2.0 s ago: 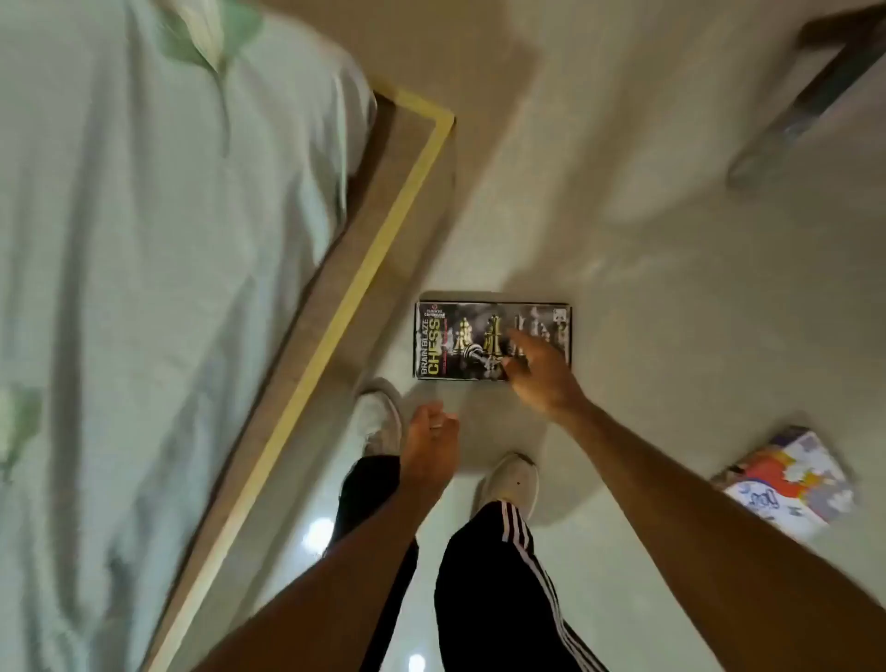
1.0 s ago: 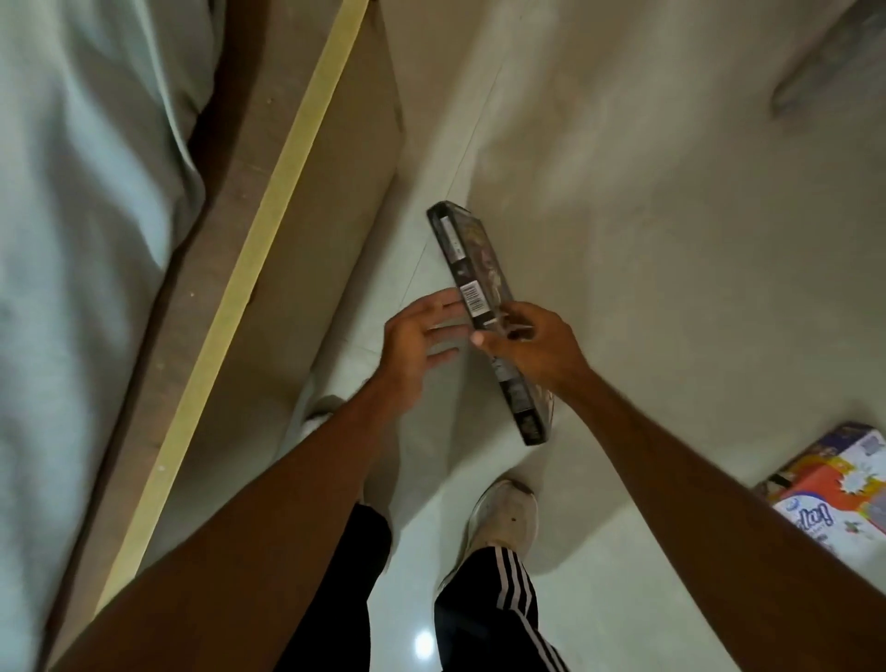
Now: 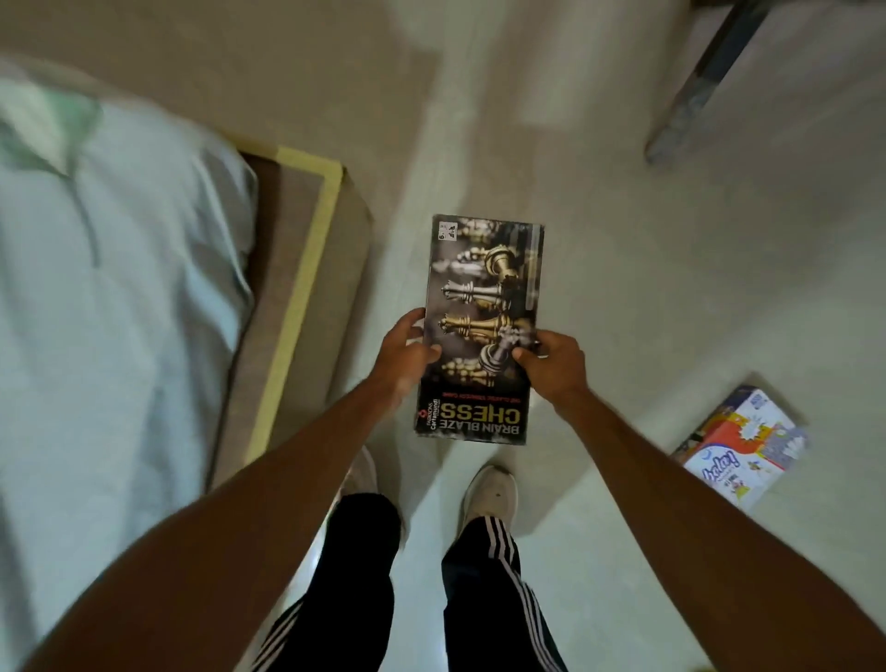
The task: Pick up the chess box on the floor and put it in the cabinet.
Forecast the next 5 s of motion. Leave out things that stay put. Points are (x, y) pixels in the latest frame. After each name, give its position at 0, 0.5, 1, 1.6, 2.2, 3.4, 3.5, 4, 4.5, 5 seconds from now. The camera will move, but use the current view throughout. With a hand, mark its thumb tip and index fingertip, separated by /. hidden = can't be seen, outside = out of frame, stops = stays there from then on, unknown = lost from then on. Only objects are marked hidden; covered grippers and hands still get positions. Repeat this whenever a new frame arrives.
right hand: (514, 353)/(519, 341) (647, 222)/(626, 185) unknown

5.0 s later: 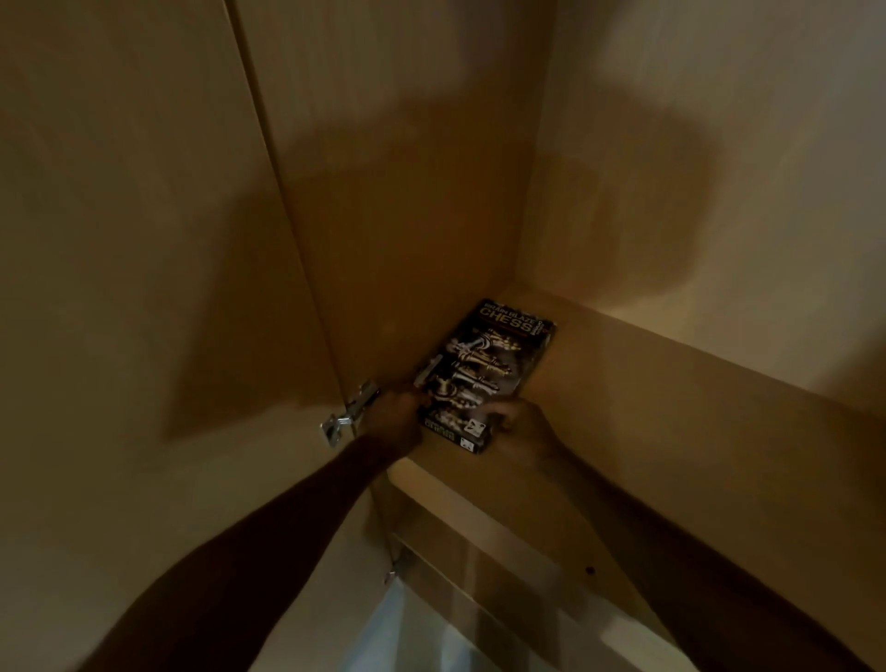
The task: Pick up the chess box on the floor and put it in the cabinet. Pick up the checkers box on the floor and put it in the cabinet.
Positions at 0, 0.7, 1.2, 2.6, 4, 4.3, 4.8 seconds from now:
left hand: (407, 418)/(432, 402) (365, 563)/(360, 532) outside unknown
right hand: (488, 436)/(475, 421) (449, 512)/(427, 494) outside unknown

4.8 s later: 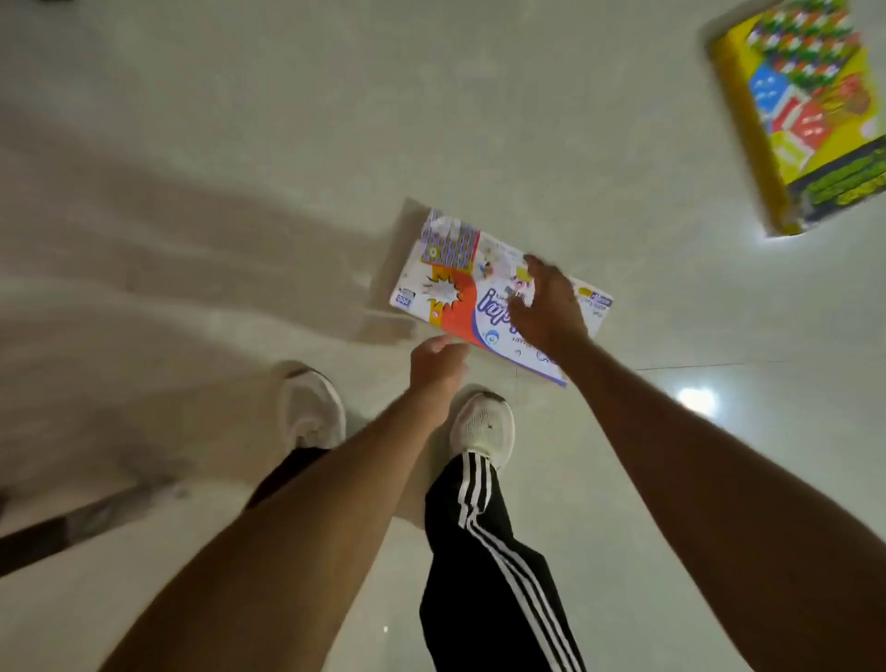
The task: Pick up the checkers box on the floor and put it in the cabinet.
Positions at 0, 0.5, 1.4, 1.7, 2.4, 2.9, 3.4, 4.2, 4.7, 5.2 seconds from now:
white Tambola game box: (498, 295) (423, 255) hidden hidden hidden hidden hidden hidden hidden hidden
left hand: (469, 351)/(465, 346) (428, 311)/(409, 290) unknown
right hand: (515, 306)/(528, 268) (461, 253)/(464, 220) unknown

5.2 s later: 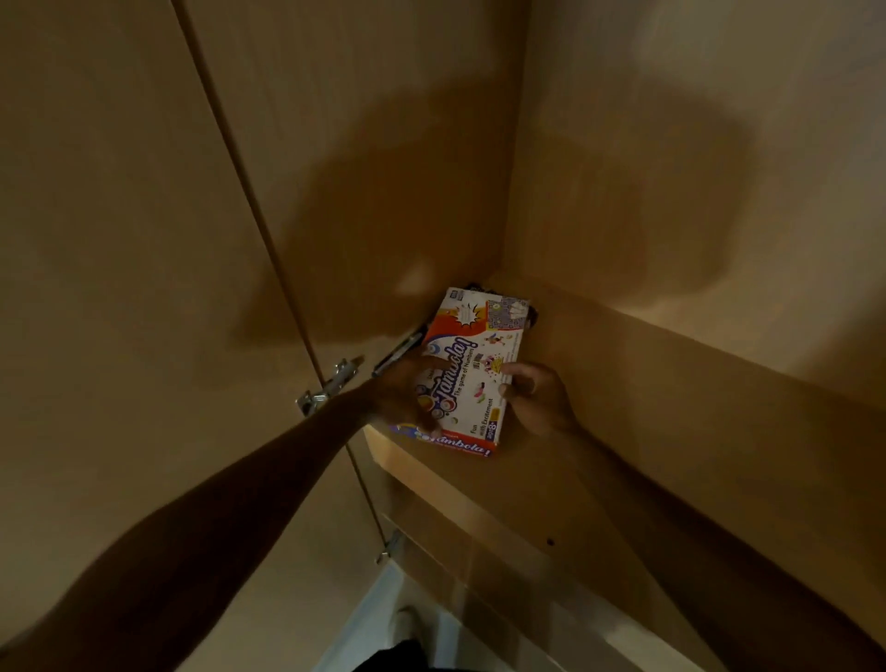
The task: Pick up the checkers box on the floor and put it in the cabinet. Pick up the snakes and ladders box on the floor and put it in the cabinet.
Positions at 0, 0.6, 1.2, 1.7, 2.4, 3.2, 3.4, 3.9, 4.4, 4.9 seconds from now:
white Tambola game box: (468, 369) (465, 338) (449, 352) hidden hidden hidden hidden hidden hidden hidden
left hand: (434, 420)/(443, 367) (400, 413)/(415, 370) (294, 604)/(284, 566) outside unknown
right hand: (500, 389)/(499, 373) (462, 409)/(454, 381) (370, 555)/(360, 513) outside unknown

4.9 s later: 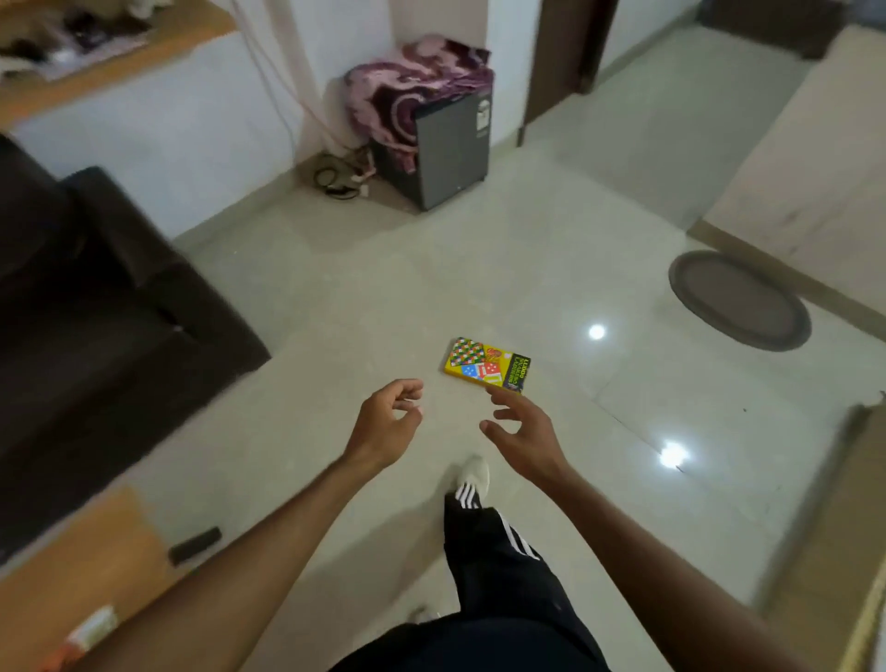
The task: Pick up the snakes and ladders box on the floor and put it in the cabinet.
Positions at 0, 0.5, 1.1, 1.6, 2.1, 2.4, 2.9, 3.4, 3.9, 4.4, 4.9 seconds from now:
yellow Ludo snakes and ladders box: (486, 364) (486, 364) (492, 367) (506, 349) (544, 368) (558, 464) outside outside hidden hidden hidden
left hand: (417, 410)/(423, 387) (484, 276)/(493, 273) (487, 349)/(498, 343) (503, 332)/(516, 330) (544, 332)/(573, 337) (571, 425)/(613, 438) outside unknown
right hand: (483, 427)/(488, 394) (516, 308)/(529, 299) (476, 365)/(489, 372) (493, 354)/(510, 359) (525, 380)/(556, 388) (528, 484)/(567, 510) outside unknown

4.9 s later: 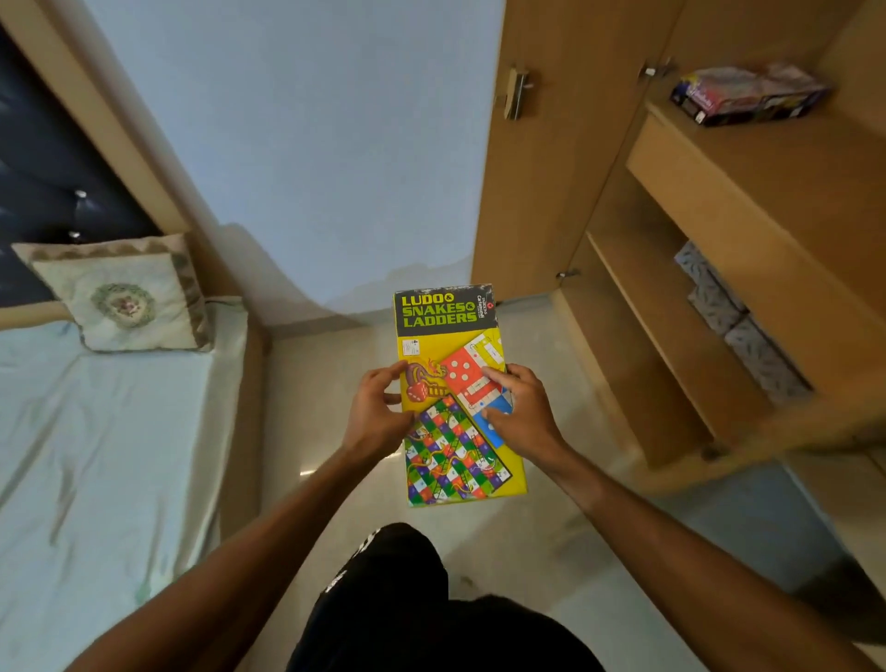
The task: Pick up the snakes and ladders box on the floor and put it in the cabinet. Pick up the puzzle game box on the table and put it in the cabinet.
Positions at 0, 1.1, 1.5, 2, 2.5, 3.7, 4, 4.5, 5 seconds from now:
yellow Ludo snakes and ladders box: (457, 395) (688, 108) (747, 73) (767, 47) (764, 44) hidden hidden hidden hidden
left hand: (427, 409)/(406, 363) (674, 101)/(678, 84) (721, 89)/(751, 63) (712, 66)/(720, 63) (698, 74)/(707, 63) (328, 271)/(309, 263) (200, 426)/(168, 431) outside unknown
right hand: (484, 413)/(488, 371) (695, 135)/(710, 116) (760, 94)/(776, 83) (731, 86)/(743, 78) (730, 89)/(738, 80) (363, 236)/(345, 222) (217, 365)/(185, 359) outside unknown

